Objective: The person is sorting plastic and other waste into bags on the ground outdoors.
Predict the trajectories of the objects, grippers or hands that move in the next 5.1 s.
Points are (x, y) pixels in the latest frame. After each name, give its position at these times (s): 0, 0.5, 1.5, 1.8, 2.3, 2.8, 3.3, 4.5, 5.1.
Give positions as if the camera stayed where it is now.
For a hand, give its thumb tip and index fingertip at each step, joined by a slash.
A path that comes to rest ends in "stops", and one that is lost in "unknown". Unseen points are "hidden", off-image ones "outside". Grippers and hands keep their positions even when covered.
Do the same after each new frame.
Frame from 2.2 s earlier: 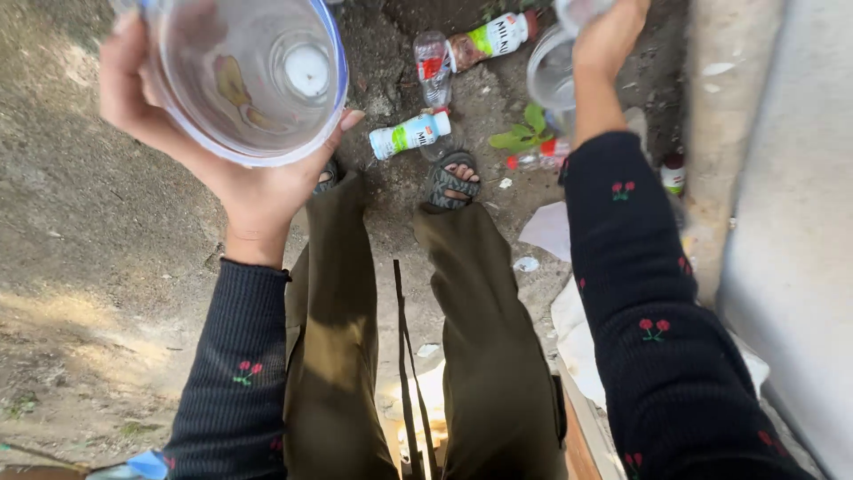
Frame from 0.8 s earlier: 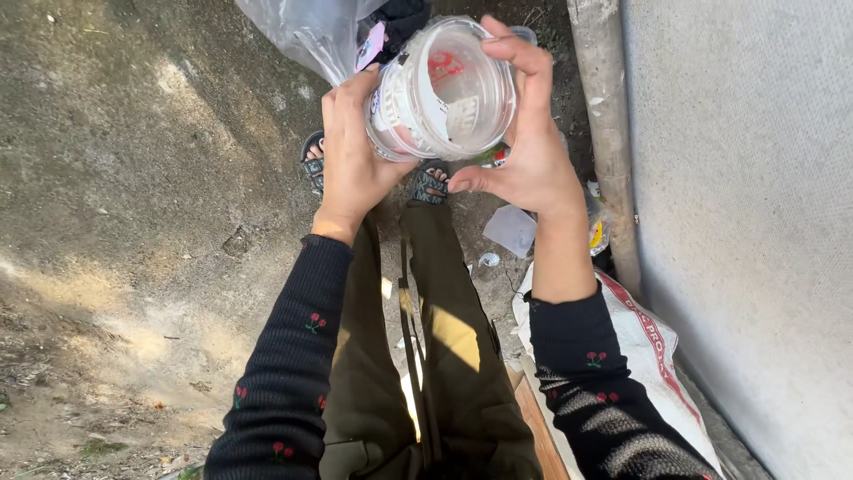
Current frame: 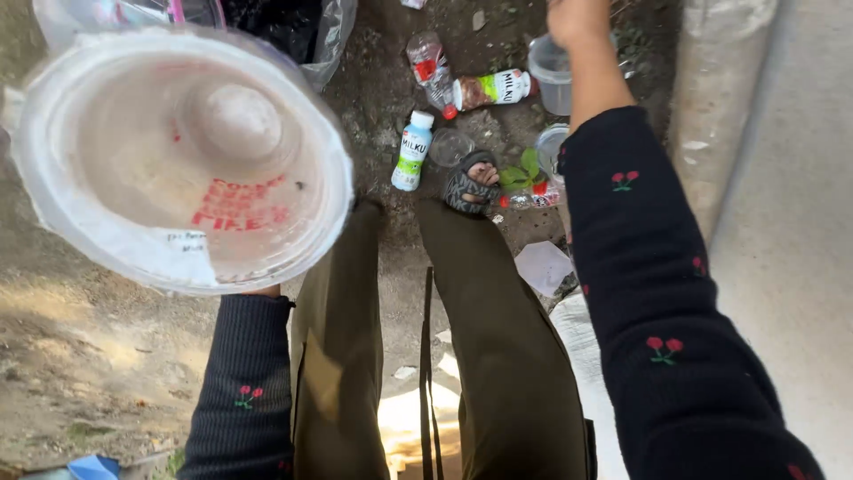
stack of clear plastic cups: (187, 157) (337, 116) (218, 222) (242, 190) hidden hidden hidden outside outside
clear cup with blue rim: (284, 155) (260, 115) (156, 128) hidden hidden hidden hidden hidden hidden
clear cup with torn white seal: hidden (552, 191) (221, 233) (243, 193) hidden hidden hidden outside outside
clear plastic bag with black contents: (267, 33) (200, 21) (228, 54) (202, 52) outside hidden hidden outside outside
left hand: (327, 150)/(229, 101) (349, 136)/(241, 89) (187, 174)/(136, 151) (190, 197)/(149, 165) unknown

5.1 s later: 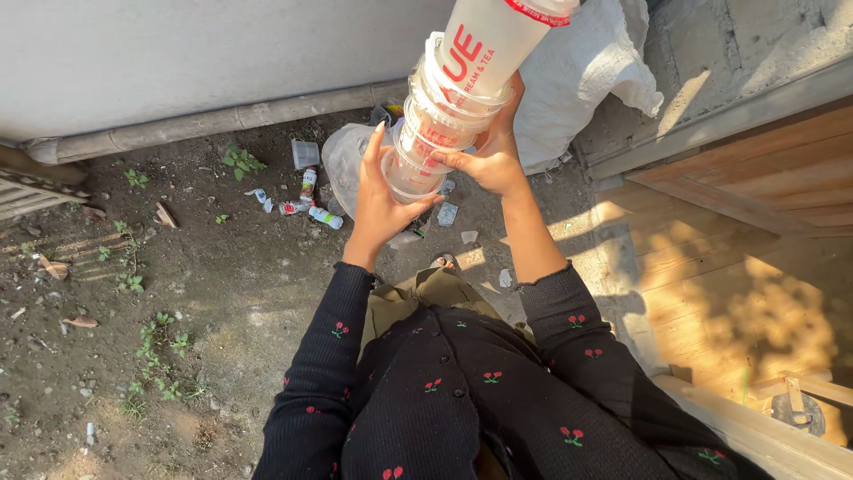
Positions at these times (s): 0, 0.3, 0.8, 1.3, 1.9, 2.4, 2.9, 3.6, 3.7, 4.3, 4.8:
stack of clear plastic cups: (446, 120) (448, 120) (530, 65) (491, 131) (459, 147) (522, 102) (457, 111) (440, 101) (435, 104) (346, 124) (304, 133)
clear cup with blue rim: hidden hidden (424, 176) (422, 163) (414, 162) (453, 107) (453, 107) hidden hidden hidden hidden
clear cup with torn white seal: (460, 87) (457, 95) (555, 29) (497, 87) (458, 97) (548, 36) (462, 93) (442, 90) (434, 93) hidden hidden
Mixue cup with red rim: (500, 33) (485, 40) (602, 6) (517, 32) (458, 40) outside (487, 33) (445, 29) (433, 38) (319, 81) (276, 111)
clear plastic bag with black contents: (349, 167) (353, 172) (350, 202) (337, 181) (344, 185) (395, 209) (348, 178) (408, 188) (369, 170) (393, 194) (318, 194)
left hand: (440, 203)/(377, 131) (444, 194)/(404, 134) (448, 200)/(393, 149) (446, 191)/(393, 131) (430, 191)/(396, 132) (426, 199)/(378, 137) (468, 172)/(399, 97) (467, 153)/(410, 108) (468, 153)/(408, 111) (391, 155)/(341, 132) (343, 154)/(293, 141)
right hand: (434, 161)/(504, 65) (438, 174)/(497, 74) (505, 109)/(614, 27) (508, 173)/(517, 77) (485, 160)/(463, 100) (553, 126)/(528, 55) (449, 172)/(503, 67) (465, 135)/(474, 48) (458, 136)/(462, 60) (477, 174)/(475, 161) (472, 208)/(472, 208)

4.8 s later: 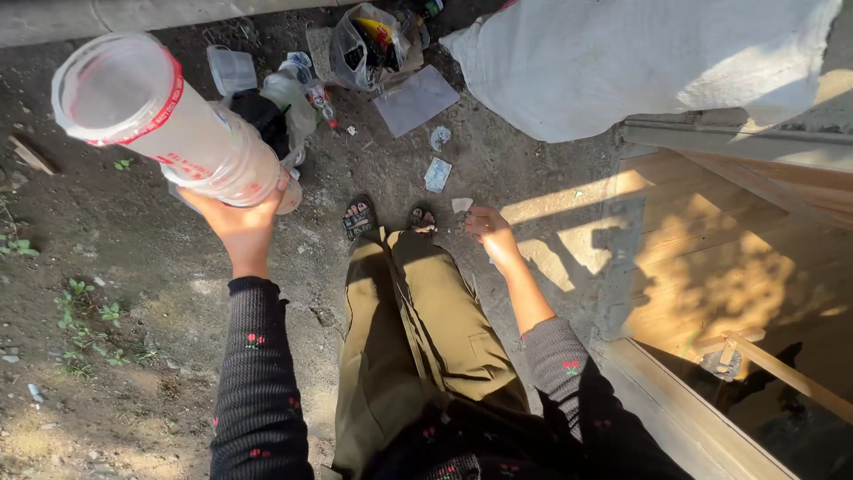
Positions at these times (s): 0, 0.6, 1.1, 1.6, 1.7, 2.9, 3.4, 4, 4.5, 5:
stack of clear plastic cups: (213, 149) (266, 188) (325, 170) (402, 196) (423, 204) (676, 94) (663, 12) (642, 97) (646, 175) (654, 374)
clear cup with blue rim: hidden hidden (434, 108) (464, 189) (499, 213) (652, 41) outside (606, 59) (600, 204) (602, 451)
Mixue cup with red rim: (147, 113) (246, 180) (346, 158) (417, 193) (441, 202) (668, 73) outside (627, 81) (626, 188) (634, 401)
white woven sack with red print: (633, 64) (633, 64) (633, 64) (633, 64) (633, 64) (695, 24) (686, 39) (599, 76) (692, 39) (756, 69)
left hand: (287, 184)/(194, 164) (311, 202)/(251, 205) (324, 189)/(277, 167) (383, 234)/(345, 178) (401, 240)/(360, 181) (713, 150)/(660, 90) (673, 99)/(664, 29) (684, 119)/(648, 72) (699, 161)/(638, 167) (691, 309)/(645, 421)
right hand: (475, 220)/(474, 213) (399, 125)/(405, 128) (462, 112)/(469, 110) (504, 215)/(521, 180) (544, 251)/(599, 169) (735, 138)/(739, 121) (727, 141)/(705, 143) (616, 97)/(610, 57) (757, 152)/(731, 111) outside

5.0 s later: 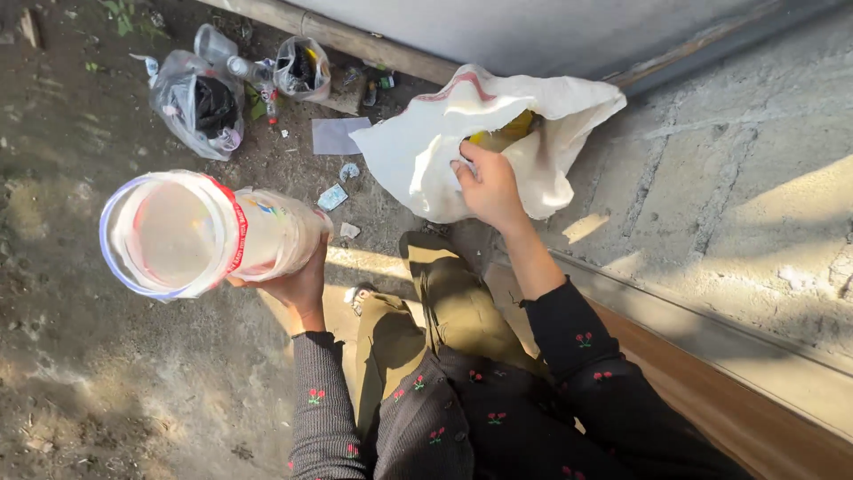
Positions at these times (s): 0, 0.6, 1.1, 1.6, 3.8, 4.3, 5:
stack of clear plastic cups: (253, 236) (168, 372) (264, 363) (297, 382) (141, 335) (95, 416) (147, 467)
clear cup with blue rim: (160, 236) (71, 400) (201, 397) (255, 419) (31, 353) outside outside
Mixue cup with red rim: (220, 236) (132, 380) (239, 378) (281, 396) (95, 338) (37, 436) outside
white woven sack with red print: (480, 144) (414, 170) (394, 183) hidden hidden hidden (234, 190)
left hand: (325, 230)/(218, 252) (257, 349)/(141, 415) (315, 336)/(271, 343) (339, 348)/(326, 349) (255, 329)/(127, 380) (200, 378)/(80, 474) (231, 426)/outside
right hand: (454, 167)/(455, 160) (551, 134)/(544, 122) (398, 211)/(395, 197) unknown

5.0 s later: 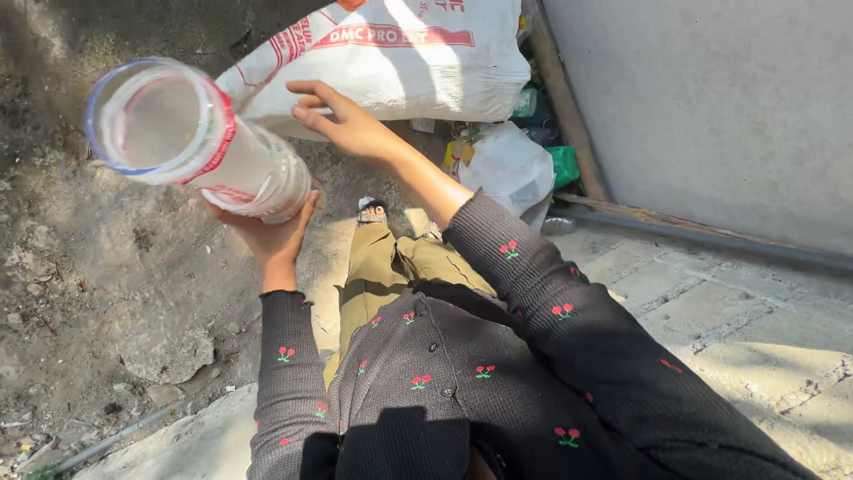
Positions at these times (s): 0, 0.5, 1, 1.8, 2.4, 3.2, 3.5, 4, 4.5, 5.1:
stack of clear plastic cups: (240, 160) (503, 128) (531, 80) (594, 67) (547, 147) (544, 152) (544, 159) (543, 137) (537, 112) (524, 5)
clear cup with blue rim: (149, 117) (534, 84) (567, 50) (632, 72) (606, 162) (604, 155) (606, 150) (611, 141) (605, 110) (615, 2)
Mixue cup with red rim: (207, 140) (516, 109) (545, 69) (608, 70) (575, 157) (576, 156) (578, 161) (578, 141) (573, 112) (564, 6)
white woven sack with red print: (393, 56) (393, 56) (393, 56) (393, 56) (393, 56) (393, 56) (386, 66) (369, 64) (353, 63) outside
left hand: (317, 197)/(209, 189) (491, 177)/(469, 111) (499, 130)/(506, 54) (553, 85)/(597, 16) (443, 75)/(447, 40) (435, 101)/(439, 86) (452, 113)/(442, 106) (390, 127)/(367, 123) (334, 101)/(338, 77) outside
right hand: (298, 117)/(288, 83) (475, 167)/(537, 120) (488, 109)/(547, 86) (553, 64)/(599, 93) (526, 141)/(558, 163) (519, 149)/(541, 153) (522, 159)/(546, 165) (520, 138)/(540, 141) (511, 119)/(530, 114) (476, 20)/(508, 5)

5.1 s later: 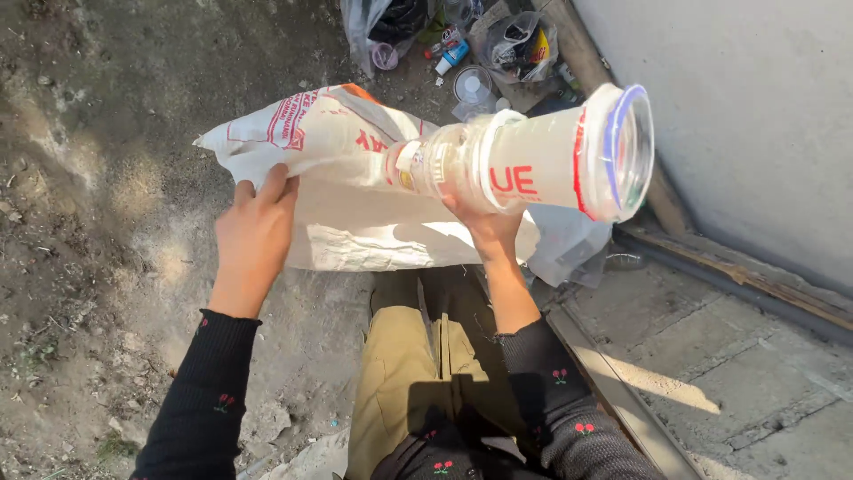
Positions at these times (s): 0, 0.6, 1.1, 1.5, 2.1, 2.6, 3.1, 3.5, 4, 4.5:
stack of clear plastic cups: (500, 163) (424, 214) (362, 248) (327, 218) (252, 155) hidden hidden hidden hidden hidden
clear cup with blue rim: (626, 151) (442, 257) hidden hidden hidden hidden hidden hidden hidden hidden
Mixue cup with red rim: (553, 157) (431, 230) (362, 248) hidden hidden hidden hidden hidden hidden hidden
white woven sack with red print: (360, 187) (372, 171) (327, 212) (280, 202) (309, 164) (310, 129) (299, 98) (243, 145) (186, 96) (205, 141)
left hand: (282, 210)/(293, 179) (300, 255)/(274, 185) (294, 268)/(277, 208) (297, 247)/(276, 178) (241, 210)/(193, 152) (264, 191)/(237, 120) (258, 166)/(240, 141) (207, 199)/(174, 195) (269, 139)/(283, 136) (209, 195)/(172, 159)
right hand: (440, 200)/(480, 161) (410, 225)/(418, 198) (420, 274)/(390, 231) (385, 237)/(355, 172) (426, 238)/(425, 197) (354, 123)/(358, 118) (327, 97)/(306, 39) (303, 136)/(313, 136) (311, 162)/(349, 98) (366, 93)/(363, 102)

